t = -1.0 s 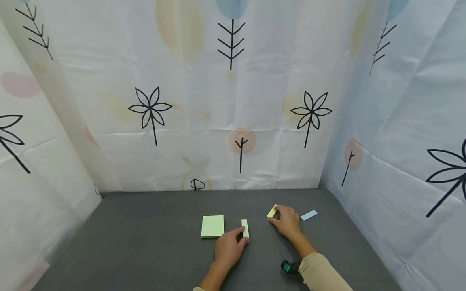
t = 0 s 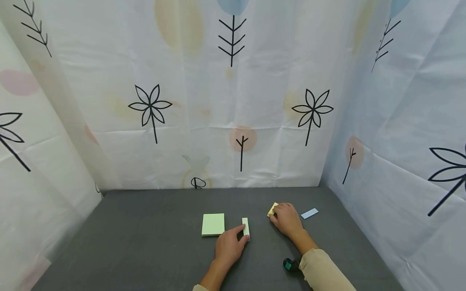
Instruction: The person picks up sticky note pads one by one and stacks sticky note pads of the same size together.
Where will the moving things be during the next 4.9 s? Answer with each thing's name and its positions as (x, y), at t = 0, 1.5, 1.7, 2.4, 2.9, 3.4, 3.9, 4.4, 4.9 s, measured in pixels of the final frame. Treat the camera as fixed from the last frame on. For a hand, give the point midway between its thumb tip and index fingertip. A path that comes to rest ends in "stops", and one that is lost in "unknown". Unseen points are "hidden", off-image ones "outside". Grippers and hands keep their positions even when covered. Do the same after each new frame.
narrow yellow sticky note pad: (273, 209) (273, 210) (273, 210) (269, 213) (256, 216) (251, 222) (247, 225) stops
right hand: (272, 217) (275, 208) (275, 208) (273, 208) (258, 209) (251, 215) (248, 218) (246, 220) (245, 221)

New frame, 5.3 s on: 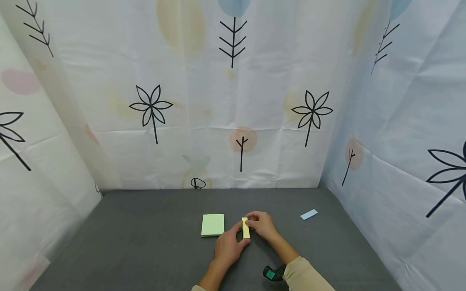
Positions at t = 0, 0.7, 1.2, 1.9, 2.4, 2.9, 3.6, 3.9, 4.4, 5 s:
right hand: (244, 222) (245, 221) (254, 213) (279, 210) (298, 212) (305, 215) (307, 221) (307, 220) (308, 217) (312, 217)

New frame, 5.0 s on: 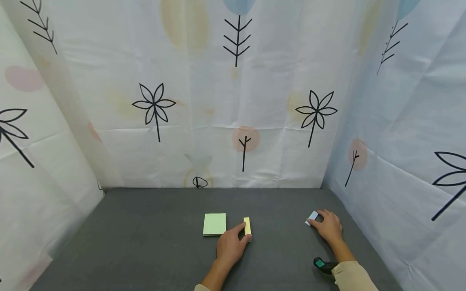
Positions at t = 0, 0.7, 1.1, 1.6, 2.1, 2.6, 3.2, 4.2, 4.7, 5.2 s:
narrow light blue sticky note pad: (312, 218) (311, 218) (305, 219) (293, 216) (279, 218) (263, 220) (252, 222) (248, 226) stops
right hand: (314, 218) (315, 217) (308, 215) (295, 211) (281, 213) (264, 215) (253, 218) (246, 221) stops

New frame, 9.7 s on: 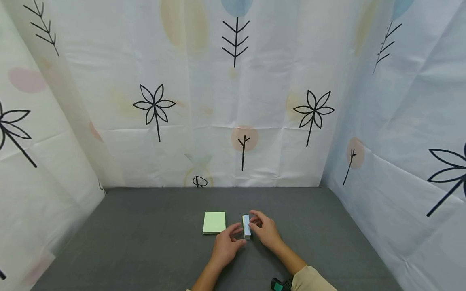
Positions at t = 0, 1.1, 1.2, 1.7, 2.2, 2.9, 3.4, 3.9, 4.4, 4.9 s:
left hand: (242, 235) (244, 227) (244, 227) (243, 229) (242, 230) (216, 236) (203, 231) stops
right hand: (248, 219) (249, 218) (249, 218) (250, 221) (251, 223) (263, 225) (232, 225) (221, 228) (221, 226) (221, 224)

